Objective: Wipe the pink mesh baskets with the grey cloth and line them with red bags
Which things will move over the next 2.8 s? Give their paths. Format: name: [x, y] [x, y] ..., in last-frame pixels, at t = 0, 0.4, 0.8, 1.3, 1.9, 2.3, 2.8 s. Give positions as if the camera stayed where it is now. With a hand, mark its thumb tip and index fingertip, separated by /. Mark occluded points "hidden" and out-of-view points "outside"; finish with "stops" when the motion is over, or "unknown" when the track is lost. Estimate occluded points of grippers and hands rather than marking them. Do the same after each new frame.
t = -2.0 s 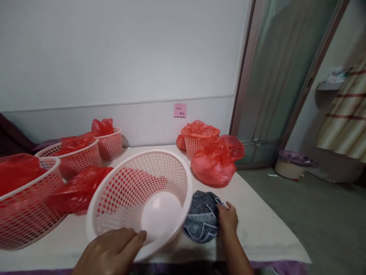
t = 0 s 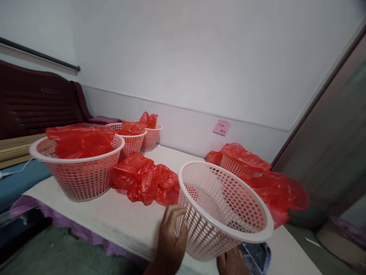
red plastic bag: [157, 185] [157, 185] [158, 183] [156, 186] [156, 196] [154, 199] [157, 198]
left hand: [184, 223]/[188, 213] [169, 210]/[168, 197] [170, 203]/[169, 202] [163, 205]/[163, 214] [161, 217]/[159, 222] [146, 215]/[147, 221] [168, 221]/[166, 227]

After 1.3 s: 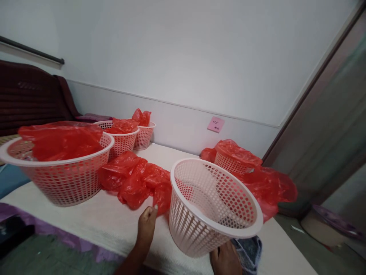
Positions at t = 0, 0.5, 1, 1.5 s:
red plastic bag: [146, 187] [146, 198] stops
left hand: [156, 206]/[156, 214] [153, 218]/[152, 224] [138, 217]/[139, 223] [161, 221]/[159, 228]

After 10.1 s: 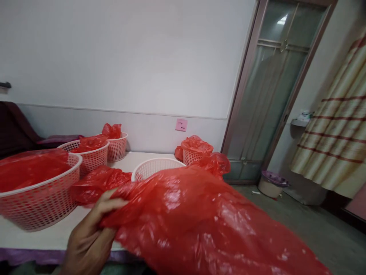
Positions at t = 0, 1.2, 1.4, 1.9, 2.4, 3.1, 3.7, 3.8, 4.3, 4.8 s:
pink mesh basket: [156, 167] [156, 167] [156, 167] [156, 167] [156, 167] [156, 167] [153, 194] [152, 199] stops
red plastic bag: [200, 222] [167, 191] [167, 190] [164, 182] [157, 173] [165, 183] [155, 216] [156, 222] [151, 220] [151, 221]
left hand: [115, 213]/[120, 206] [149, 198]/[151, 200] [150, 179]/[146, 167] [145, 178]/[147, 174] [146, 182]/[147, 181] [147, 186]/[147, 173] [137, 190]/[138, 182] [149, 202]/[149, 182] [150, 174]/[147, 186] [161, 182]/[155, 188]

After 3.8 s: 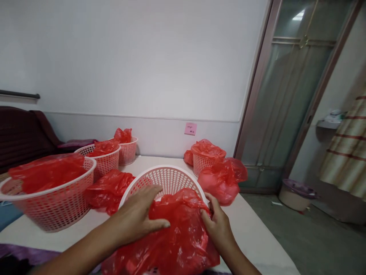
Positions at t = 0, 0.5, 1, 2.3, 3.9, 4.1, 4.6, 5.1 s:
pink mesh basket: [166, 210] [165, 212] [163, 211] [158, 226] [154, 224] [156, 223] [155, 223] [165, 217]
red plastic bag: [170, 235] [165, 233] [165, 234] [164, 225] [165, 216] [164, 214] [167, 212] [169, 202]
left hand: [164, 213]/[162, 190] [163, 182]/[160, 195] [175, 191]/[169, 197] [184, 175]/[177, 175] [140, 183]/[135, 181] [135, 176]/[133, 173] [131, 186]/[134, 184] [134, 191]/[137, 187]
right hand: [204, 209]/[204, 194] [205, 213]/[202, 197] [203, 214]/[200, 196] [199, 209]/[197, 197] [196, 207]/[193, 201] [197, 207]/[194, 202] [197, 208]/[194, 204] [199, 196]/[198, 195]

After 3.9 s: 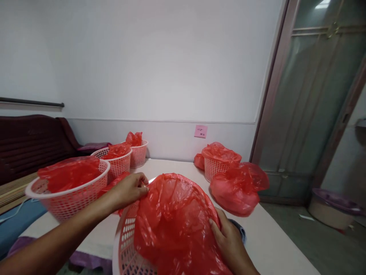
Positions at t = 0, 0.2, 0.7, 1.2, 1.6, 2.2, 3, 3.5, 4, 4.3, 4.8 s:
pink mesh basket: [166, 233] [167, 232] [167, 232] [177, 226] [174, 225] [179, 224] [177, 223] [173, 225] stops
red plastic bag: [177, 225] [176, 222] [179, 220] [180, 210] [179, 208] [181, 200] [177, 202] [174, 197] stops
left hand: [151, 188]/[146, 186] [146, 181]/[144, 177] [142, 191]/[145, 188] [145, 196]/[148, 192] [145, 190]/[147, 173] [157, 219]/[161, 220] [149, 229]/[155, 233] [154, 220]/[153, 220] [153, 225]/[154, 224] [156, 228]/[154, 223] [141, 218]/[143, 219]
right hand: [211, 217]/[207, 210] [212, 218]/[208, 211] [212, 218]/[208, 213] [212, 204]/[211, 204] [209, 200]/[209, 201] [212, 201]/[212, 203] [209, 199]/[213, 205] [208, 200]/[207, 207] unknown

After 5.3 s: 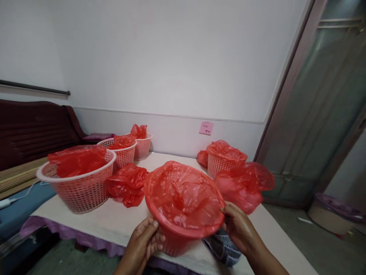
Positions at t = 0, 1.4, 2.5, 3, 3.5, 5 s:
pink mesh basket: [182, 214] [190, 221] [190, 220] [190, 218] [188, 218] [182, 218]
red plastic bag: [184, 199] [191, 215] [191, 214] [190, 213] [187, 214] [182, 213]
left hand: [160, 219]/[160, 222] [150, 209]/[149, 213] [155, 219]/[155, 218] [146, 215]/[150, 215] [141, 211]/[142, 211] [165, 216]/[165, 204]
right hand: [220, 209]/[222, 208] [229, 219]/[225, 213] [229, 218]/[227, 214] [229, 218]/[226, 212] [228, 216]/[226, 212] [221, 217]/[220, 216]

